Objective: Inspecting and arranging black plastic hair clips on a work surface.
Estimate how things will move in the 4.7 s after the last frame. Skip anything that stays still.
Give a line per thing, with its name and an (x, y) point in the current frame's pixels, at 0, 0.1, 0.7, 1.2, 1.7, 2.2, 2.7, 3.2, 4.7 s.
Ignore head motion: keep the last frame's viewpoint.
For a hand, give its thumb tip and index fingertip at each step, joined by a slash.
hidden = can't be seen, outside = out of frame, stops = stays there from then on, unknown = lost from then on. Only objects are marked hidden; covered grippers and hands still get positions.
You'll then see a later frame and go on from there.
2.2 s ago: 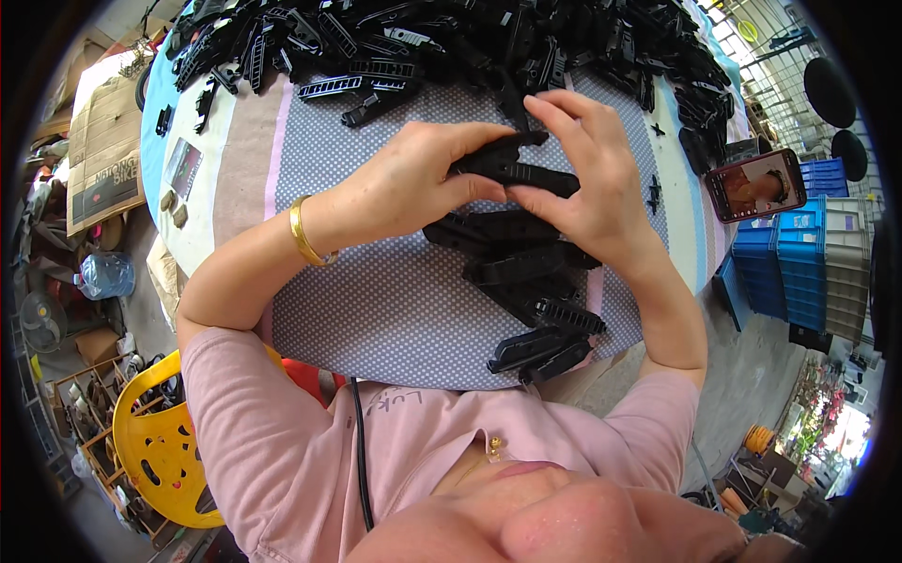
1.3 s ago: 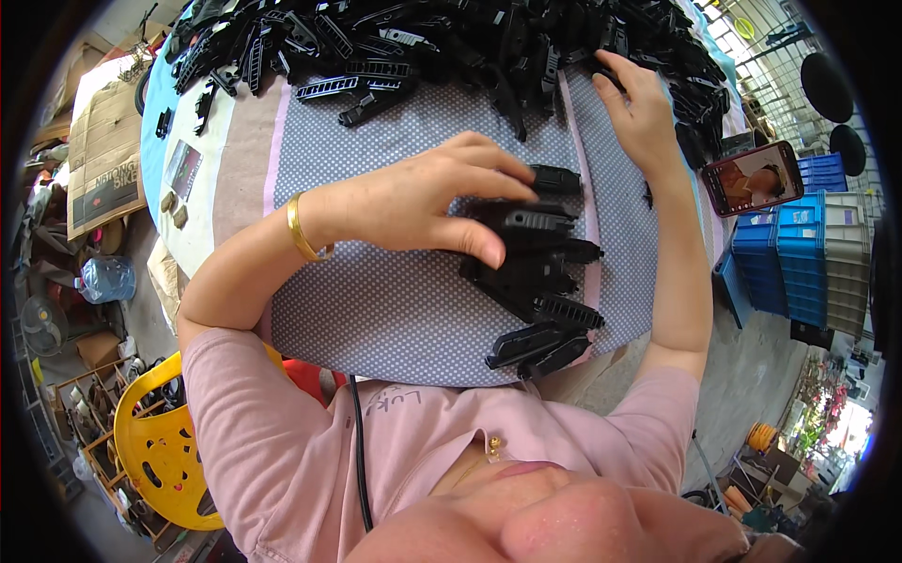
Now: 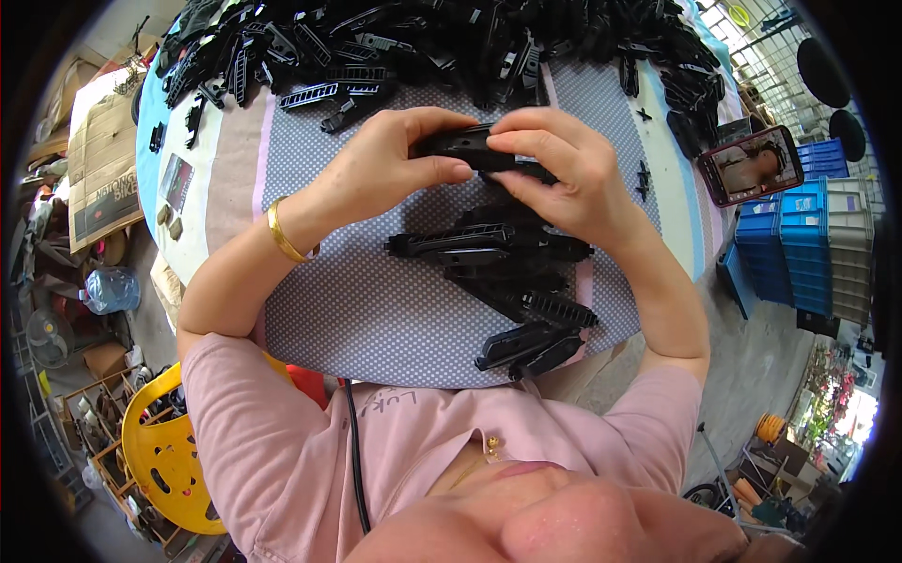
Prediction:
black plastic hair clip: (472, 148) (483, 155) (480, 157) (519, 181) (519, 181) (519, 181) (519, 181) hidden hidden
black plastic hair clip: hidden hidden hidden (518, 101) (515, 112) (498, 127) (485, 119) (485, 132) (521, 190)
left hand: (468, 166)/(471, 134) (464, 172)/(473, 127) (465, 187)/(481, 139) (385, 92)/(384, 60) (367, 94)/(386, 55) (384, 113)/(407, 91) (449, 112)/(457, 77) (463, 140)/(464, 102) (446, 129)/(463, 103)
right hand: (506, 174)/(496, 135) (498, 176)/(497, 116) (508, 174)/(501, 137) (520, 114)/(516, 83) (512, 135)/(511, 104) (504, 143)/(490, 108) (500, 142)/(491, 103) (495, 165)/(503, 94) (600, 82)/(613, 57)

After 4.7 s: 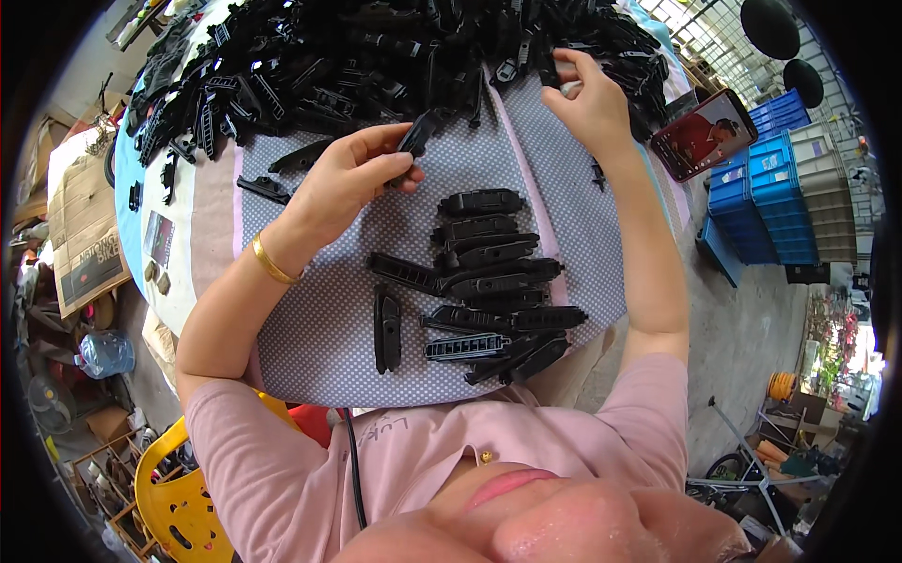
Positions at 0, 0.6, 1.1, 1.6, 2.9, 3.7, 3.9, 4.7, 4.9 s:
black plastic hair clip: (548, 65) (450, 151) (474, 144) (444, 149) (478, 241) stops
black plastic hair clip half: (413, 142) (407, 164) (422, 150) (436, 134) hidden hidden hidden hidden hidden
black plastic hair clip: hidden hidden hidden hidden hidden (541, 78) (525, 93) (434, 168) (438, 166)
black plastic hair clip half: hidden hidden hidden hidden hidden (355, 150) (360, 133) (418, 149) (431, 145)
left hand: (402, 157)/(415, 130) (389, 119)/(430, 144) (401, 144)/(423, 138) (413, 148)/(427, 131) (307, 203)/(311, 131) (348, 168)/(354, 119) (359, 150)/(363, 102) (397, 145)/(421, 146) (411, 156)/(427, 143)
right hand: (542, 87)/(552, 60) (461, 173)/(452, 132) (468, 171)/(452, 124) (456, 155)/(462, 139) (627, 103)/(632, 77) (519, 96)/(540, 71) (500, 109)/(504, 70) (455, 182)/(437, 148) (456, 181)/(441, 145)

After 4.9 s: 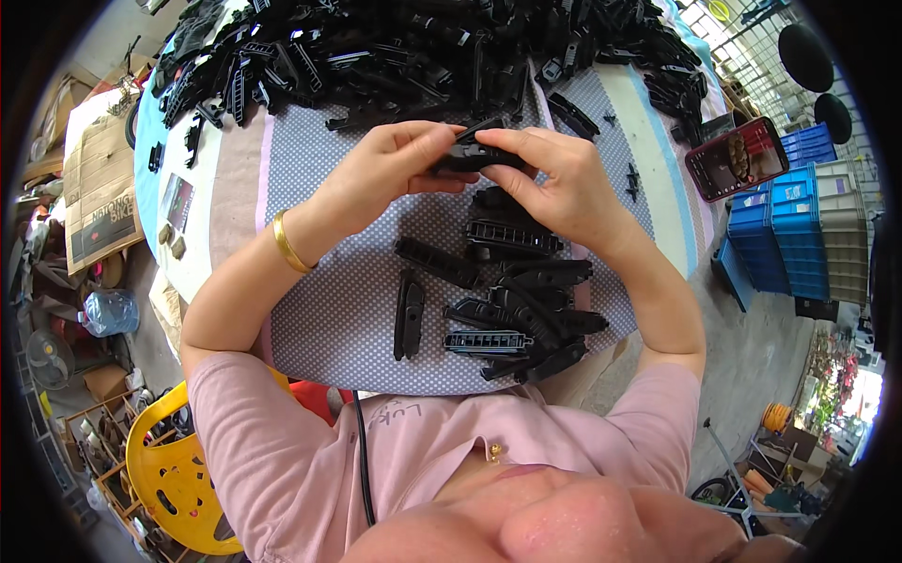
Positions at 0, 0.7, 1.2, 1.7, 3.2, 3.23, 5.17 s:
black plastic hair clip: (476, 156) (482, 177) (478, 175) (484, 182) (492, 169) (489, 176) (497, 179)
left hand: (450, 143)/(465, 132) (448, 194)/(468, 146) (452, 198)/(473, 149) (450, 204)/(461, 162) (441, 167)/(458, 122) (437, 165)/(454, 123) (448, 152)/(464, 125)
right hand: (493, 173)/(482, 135) (482, 204)/(484, 145) (487, 198)/(491, 158) (511, 177)/(500, 135) (507, 178)/(505, 152) (505, 182)/(504, 157) (514, 144)/(524, 104)

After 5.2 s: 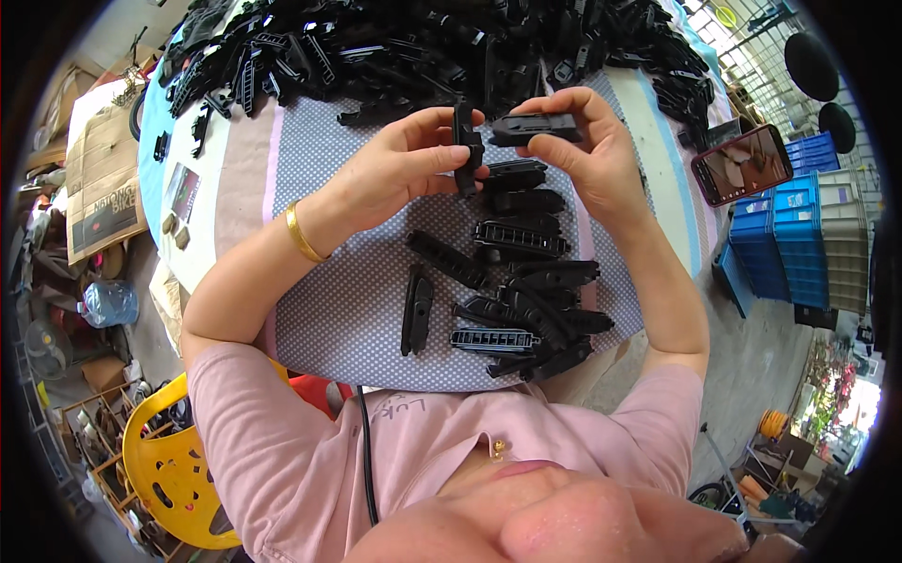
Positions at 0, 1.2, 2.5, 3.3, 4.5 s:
black plastic hair clip half: (464, 145) (467, 138) (485, 162) hidden hidden
black plastic hair clip: (536, 129) (519, 142) (490, 175) (484, 212) (484, 212)
black plastic hair clip: hidden hidden hidden (560, 84) (477, 138)
left hand: (463, 148)/(478, 122) (446, 127)/(469, 121) (460, 192)/(481, 148) (429, 142)/(453, 101) (460, 157)/(463, 109)
right hand: (529, 143)/(539, 103) (525, 152)/(524, 118) (499, 201)/(500, 149) (566, 98)/(554, 68) (488, 169)/(486, 125)

